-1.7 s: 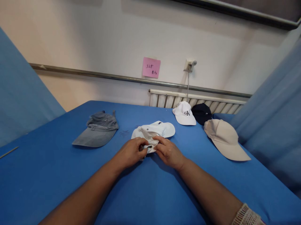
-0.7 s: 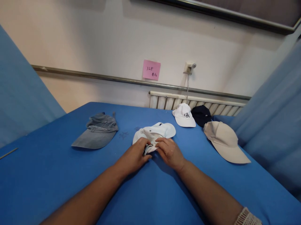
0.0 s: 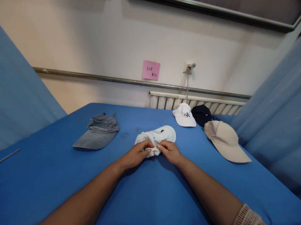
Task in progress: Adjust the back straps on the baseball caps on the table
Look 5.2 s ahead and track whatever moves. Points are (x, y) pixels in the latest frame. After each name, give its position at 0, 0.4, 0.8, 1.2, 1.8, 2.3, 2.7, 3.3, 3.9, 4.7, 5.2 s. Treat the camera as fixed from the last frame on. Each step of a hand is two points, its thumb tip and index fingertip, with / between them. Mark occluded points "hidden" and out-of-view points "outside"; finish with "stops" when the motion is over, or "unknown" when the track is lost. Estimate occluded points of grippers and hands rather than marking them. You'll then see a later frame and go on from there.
left hand: (153, 151)/(155, 149) (155, 150)/(154, 152) (156, 155)/(154, 157) (155, 148)/(153, 149) (145, 141)/(146, 139) (150, 144)/(148, 142) (150, 149)/(151, 143) (147, 151)/(150, 150) (153, 152)/(156, 155) (152, 153)/(156, 155) (155, 161)/(156, 160)
right hand: (157, 146)/(160, 152) (157, 146)/(160, 153) (155, 149)/(158, 152) (158, 145)/(156, 147) (160, 146)/(158, 147) (156, 149)/(157, 152) (156, 152)/(155, 150) (159, 151)/(160, 149) (168, 143)/(165, 139) (172, 141)/(168, 136) (162, 152)/(158, 151)

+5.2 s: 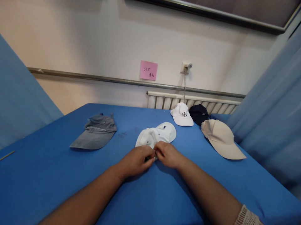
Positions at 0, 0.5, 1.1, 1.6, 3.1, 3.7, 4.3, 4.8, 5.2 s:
pale blue cap with polo logo: (155, 136) (157, 140) (159, 145) (154, 145) (154, 146) (155, 147) (150, 146) (150, 146) (147, 149)
left hand: (152, 160)/(154, 159) (151, 145)/(152, 148) (153, 151)/(154, 143) (139, 141)/(139, 141) (146, 148)/(149, 148) (150, 151)/(152, 151) (137, 136)/(138, 135) (138, 138)/(138, 137) (135, 133)/(135, 132)
right hand: (160, 151)/(155, 151) (154, 148)/(154, 144) (161, 148)/(155, 144) (158, 150)/(158, 151) (155, 150)/(156, 151) (154, 150)/(154, 151) (159, 149)/(160, 152) (161, 143)/(161, 141) (161, 147)/(161, 150)

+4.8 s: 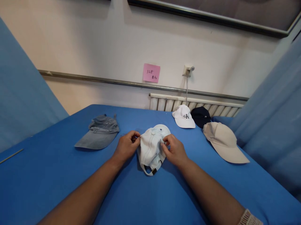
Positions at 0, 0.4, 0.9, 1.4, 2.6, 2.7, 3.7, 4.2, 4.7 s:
pale blue cap with polo logo: (152, 148) (149, 150) (148, 154) (149, 153) (146, 156) stops
right hand: (163, 144)/(163, 143) (163, 148)/(164, 151) (164, 145)/(163, 141) (169, 140)/(168, 142) (167, 143)/(165, 144) (166, 143)/(164, 143) (164, 157)/(163, 157) (155, 150)/(153, 151) (149, 149)/(147, 148)

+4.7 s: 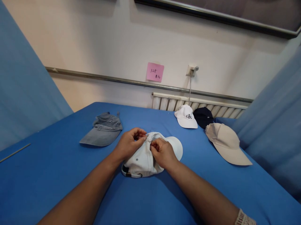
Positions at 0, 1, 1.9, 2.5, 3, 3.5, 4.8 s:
pale blue cap with polo logo: (150, 154) (149, 160) (150, 161) (147, 160) (149, 157) (154, 166) (164, 157)
left hand: (148, 137)/(146, 135) (148, 137)/(146, 135) (151, 152)/(154, 151) (142, 136)/(142, 136) (142, 134)/(142, 133) (143, 136)/(141, 138) (151, 150)/(149, 140)
right hand: (152, 147)/(150, 147) (157, 142)/(156, 138) (153, 149)/(153, 150) (163, 146)/(162, 148) (161, 149)/(164, 151) (157, 153)/(159, 156) (175, 138)/(175, 141)

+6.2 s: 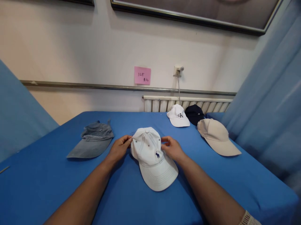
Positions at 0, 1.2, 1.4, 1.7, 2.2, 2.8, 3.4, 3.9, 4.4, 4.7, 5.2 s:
pale blue cap with polo logo: (152, 157) (147, 164) (150, 160) (153, 161) (153, 161) (153, 160) (150, 159) (153, 152) (154, 152) (150, 151) (148, 151)
left hand: (135, 139)/(135, 142) (135, 140)/(133, 144) (134, 139)/(131, 144) (136, 138)/(134, 133) (150, 137)/(151, 136) (151, 136)/(150, 137) (144, 129)/(146, 127) (149, 123)/(150, 118) (142, 138)/(141, 137) (138, 135)/(136, 136) (137, 138)/(134, 138)
right hand: (160, 145)/(161, 140) (157, 147)/(157, 147) (162, 141)/(163, 143) (160, 145)/(163, 148) (161, 147)/(161, 147) (159, 148)/(160, 147) (159, 143)/(161, 143) (164, 140)/(164, 141) (164, 139)/(165, 141) (163, 141)/(164, 143) (157, 143)/(157, 143)

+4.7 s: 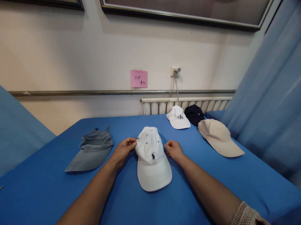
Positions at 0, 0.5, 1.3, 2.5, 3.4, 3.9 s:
left hand: (138, 142)/(136, 143) (137, 145)/(135, 145) (140, 144)/(136, 144) (144, 150)/(139, 152) (141, 147)/(137, 148) (142, 145)/(139, 142)
right hand: (165, 145)/(165, 147) (159, 148)/(159, 148) (150, 144)/(153, 135) (163, 136)/(164, 139) stops

